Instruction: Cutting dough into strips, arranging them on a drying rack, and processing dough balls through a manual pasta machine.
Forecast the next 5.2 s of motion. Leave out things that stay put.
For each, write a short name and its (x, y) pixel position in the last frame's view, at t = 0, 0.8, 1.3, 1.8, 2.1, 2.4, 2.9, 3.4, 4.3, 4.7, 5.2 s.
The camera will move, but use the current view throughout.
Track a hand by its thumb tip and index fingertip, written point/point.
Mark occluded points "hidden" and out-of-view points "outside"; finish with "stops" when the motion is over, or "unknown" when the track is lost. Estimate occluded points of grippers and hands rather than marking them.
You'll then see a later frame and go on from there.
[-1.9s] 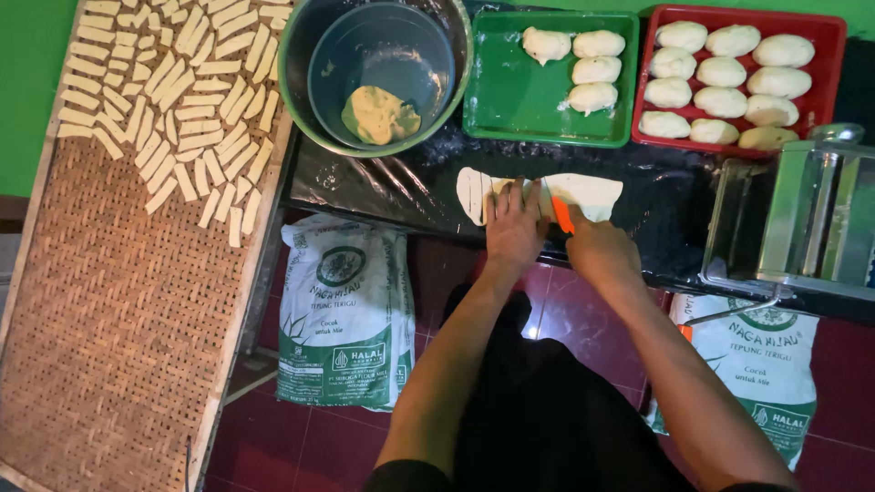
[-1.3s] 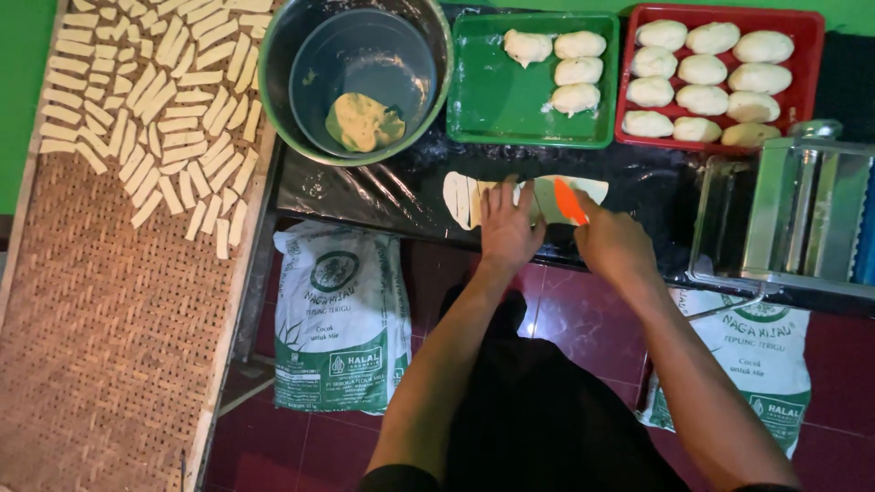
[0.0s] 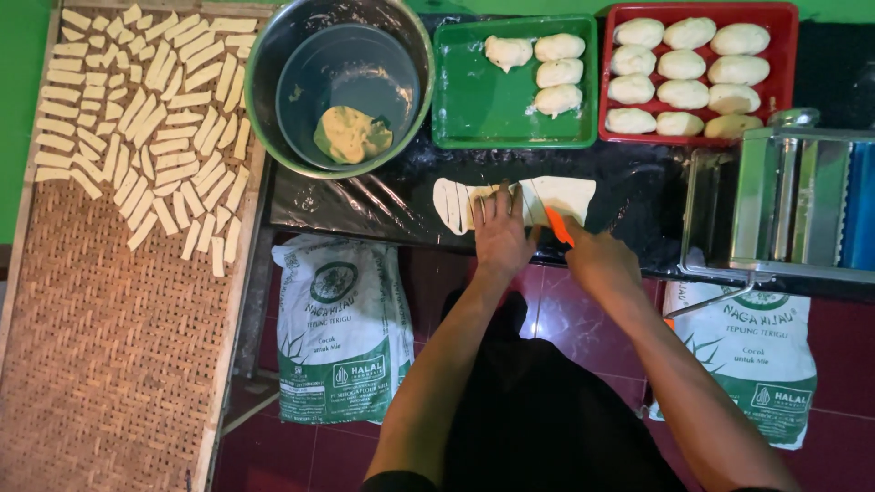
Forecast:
orange plastic spatula: (565, 235) (559, 190) (571, 220) (593, 247) (595, 205) (582, 189) (573, 195) (593, 235) (588, 191) (594, 207) (633, 244)
left hand: (540, 228)/(518, 188) (547, 220)/(535, 183) (549, 220)/(535, 180) (547, 220)/(540, 185) (558, 220)/(547, 179) (558, 220)/(548, 179) (559, 219)/(547, 180) (560, 219)/(549, 177) (573, 224)/(564, 184) (580, 222)/(566, 186) (573, 220)/(568, 179)
right hand: (575, 251)/(566, 226) (568, 197)/(555, 175) (586, 225)/(570, 211) (603, 258)/(591, 242) (602, 219)/(592, 190) (589, 200)/(578, 175) (588, 200)/(574, 187) (604, 253)/(590, 232) (600, 202)/(587, 175) (611, 211)/(596, 201) (638, 260)/(626, 244)

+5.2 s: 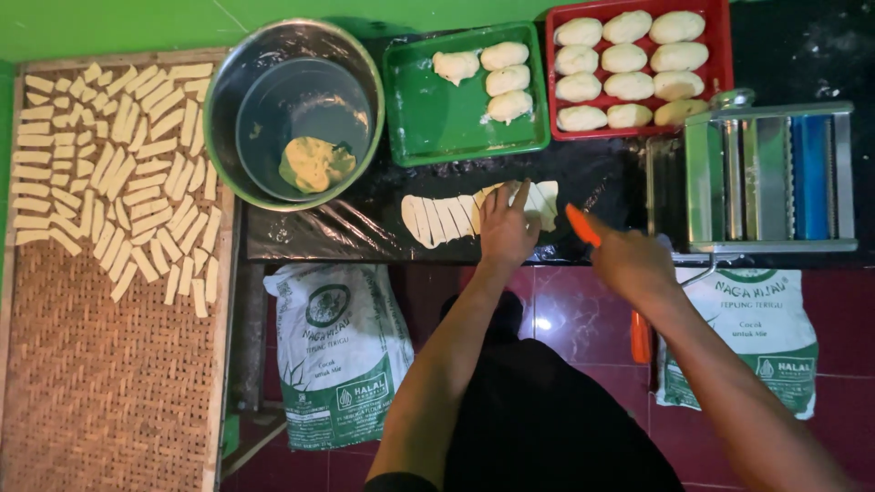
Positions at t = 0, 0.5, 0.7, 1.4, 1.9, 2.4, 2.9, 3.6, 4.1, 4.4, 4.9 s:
orange plastic spatula: (592, 236) (597, 188) (596, 191) (563, 223) stops
long dough strip: hidden hidden hidden hidden hidden (357, 223) (345, 221) (250, 273) (185, 309) (174, 301) (161, 302)
dough strip with rounded edge: (409, 216) (409, 216) (409, 216) (404, 225) (394, 230) (333, 259) (366, 260) (265, 318) (189, 344) hidden hidden
left hand: (539, 220)/(527, 181) (427, 224)/(413, 201) (412, 239)/(394, 212) (412, 217)/(412, 213) (398, 223)/(399, 216) (340, 243)/(344, 233) (380, 235)/(375, 228) (268, 291)/(272, 285) (193, 331)/(195, 328) (169, 320)/(175, 318) (151, 318)/(160, 318)
right hand: (597, 252)/(586, 238) (600, 219)/(597, 180) (591, 226)/(601, 188) (473, 226)/(463, 213) (410, 225)/(409, 219) (357, 225)/(355, 219) (316, 219)/(318, 210) (229, 265)/(230, 258) (185, 296)/(186, 290) (178, 288)/(182, 287) (170, 294)/(174, 290)

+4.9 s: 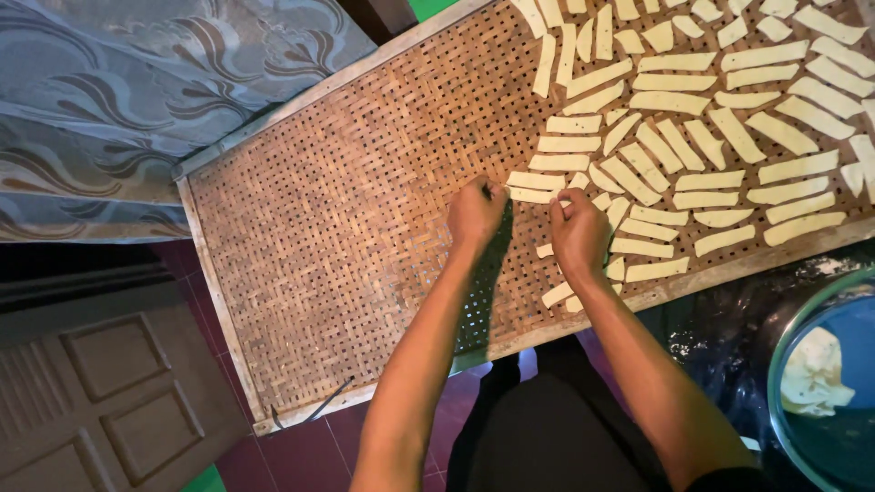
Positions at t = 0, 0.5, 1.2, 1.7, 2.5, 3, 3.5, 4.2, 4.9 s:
dough strip with rounded edge: hidden hidden (524, 235) (528, 211) (545, 207) stops
dough strip with flared end: (751, 443) (751, 443) (751, 443) (751, 443) (751, 443) (751, 443) (750, 398) (630, 322) (549, 228)
left hand: (503, 193)/(503, 197) (502, 194)/(498, 199) (511, 224)/(504, 213) (509, 213)/(507, 200) (506, 225)/(502, 216) (617, 339)/(615, 332) (630, 369)/(634, 366) (599, 303)/(611, 297) (521, 228)/(527, 219)
right hand: (552, 206)/(556, 204) (563, 210)/(559, 202) (550, 250)/(547, 239) (551, 214)/(551, 209) (590, 236)/(585, 229) (738, 420)/(737, 413) (772, 402)/(781, 405) (656, 333)/(653, 326) (576, 233)/(579, 229)

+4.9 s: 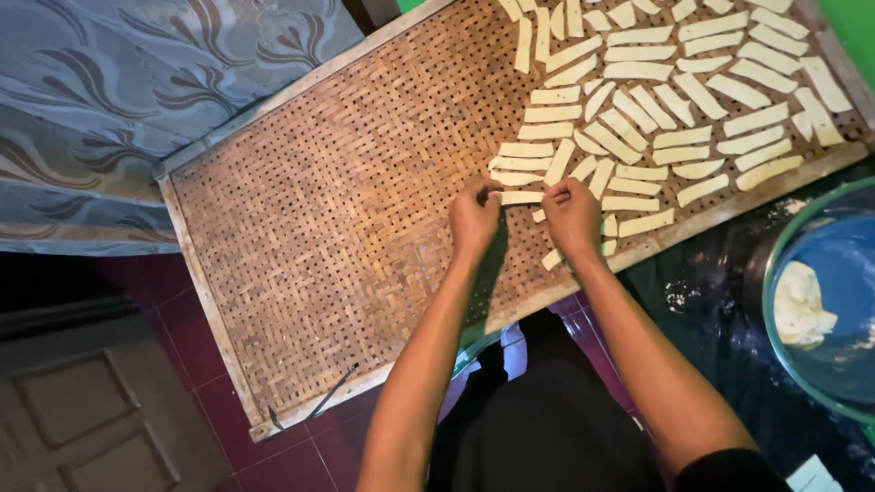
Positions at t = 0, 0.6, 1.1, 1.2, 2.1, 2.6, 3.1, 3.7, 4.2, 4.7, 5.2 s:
pale dough strip: hidden hidden hidden hidden hidden hidden hidden (796, 451) (727, 399) (584, 310) (525, 243)
pale dough strip: (822, 461) (822, 461) (822, 461) (822, 461) (822, 461) (822, 461) (785, 463) (732, 446) (692, 419) (568, 337) hidden
left hand: (494, 198)/(500, 189) (500, 198)/(497, 191) (512, 232)/(509, 228) (540, 265)/(537, 259) (685, 429)/(686, 423) (796, 485)/(802, 467) (794, 466)/(797, 457) (742, 435)/(739, 443) (697, 385)/(699, 383) (566, 315)/(571, 307) (510, 256)/(507, 252)
right hand: (547, 202)/(550, 199) (553, 198)/(556, 197) (605, 242)/(599, 235) (643, 286)/(636, 282) (817, 444)/(829, 438) (830, 475)/(838, 474) (859, 479)/(860, 465) (800, 436)/(806, 438) (748, 411)/(750, 403) (603, 307)/(612, 291) (550, 242)/(550, 235)

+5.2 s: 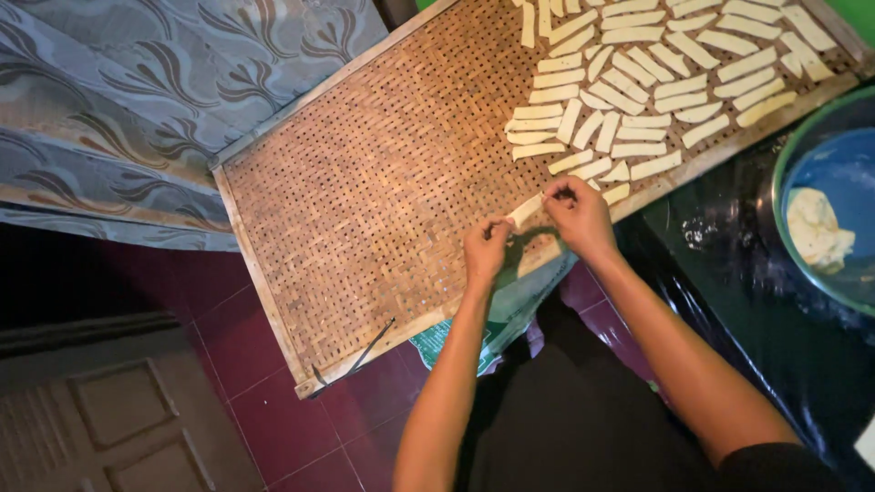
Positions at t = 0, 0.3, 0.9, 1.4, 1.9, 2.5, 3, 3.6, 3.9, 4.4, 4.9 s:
pale dough strip: (525, 209) (519, 180) (516, 171) stops
pale dough strip: hidden hidden hidden hidden (526, 204) (520, 194) (510, 187) stops
left hand: (513, 226)/(510, 224) (497, 189)/(492, 190) (492, 179)/(489, 184) (487, 180)/(486, 178) (521, 203)/(510, 194) (506, 198)/(498, 183) (495, 197)/(492, 190) (500, 214)/(491, 210) (545, 253)/(539, 250) (643, 330)/(646, 329) (708, 388)/(711, 386)
right hand: (548, 205)/(548, 199) (541, 184)/(545, 180) (537, 175)/(543, 174) (564, 168)/(559, 164) (542, 213)/(542, 207) (535, 187)/(537, 183) (530, 183)/(533, 178) (572, 202)/(569, 199) (652, 268)/(646, 262) (826, 412)/(832, 404) (832, 402)/(844, 401)

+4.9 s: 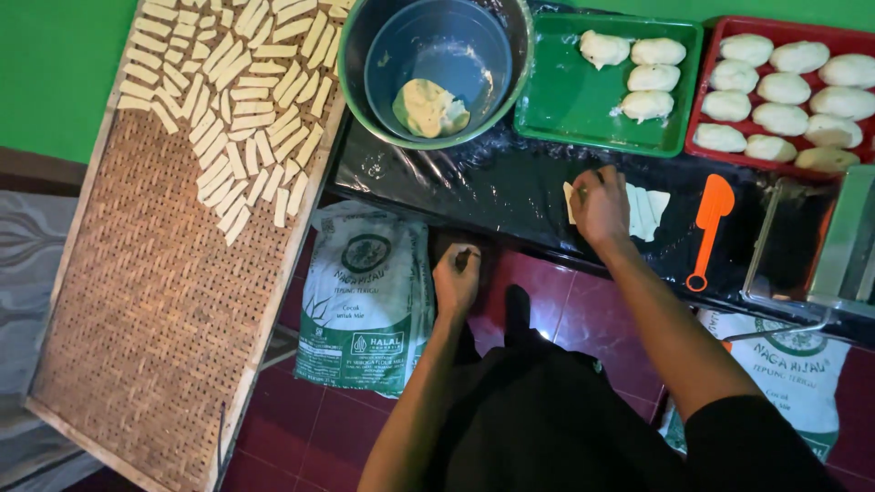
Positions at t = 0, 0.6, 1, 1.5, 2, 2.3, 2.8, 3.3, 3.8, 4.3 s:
pale dough strip: hidden hidden (588, 205) (582, 213) (386, 231) (315, 242) (281, 228) (264, 226) stops
pale dough strip: (570, 202) (539, 211) (505, 229) (496, 242) (417, 253) (354, 271) hidden hidden hidden (296, 244)
left hand: (474, 256)/(477, 252) (540, 214)/(544, 200) (502, 223)/(506, 216) (490, 226)/(495, 223) (396, 246)/(402, 234) (322, 259)/(327, 254) (270, 248)/(275, 248) (253, 242)/(259, 248) (256, 247)/(258, 250) (275, 248)/(268, 254)
right hand: (572, 195)/(577, 189) (550, 204)/(544, 194) (589, 197)/(584, 181) (570, 211)/(575, 208) (381, 226)/(375, 220) (310, 232)/(307, 226) (295, 209)/(296, 208) (279, 212)/(282, 211) (272, 209)/(275, 210) (294, 241)/(290, 236)

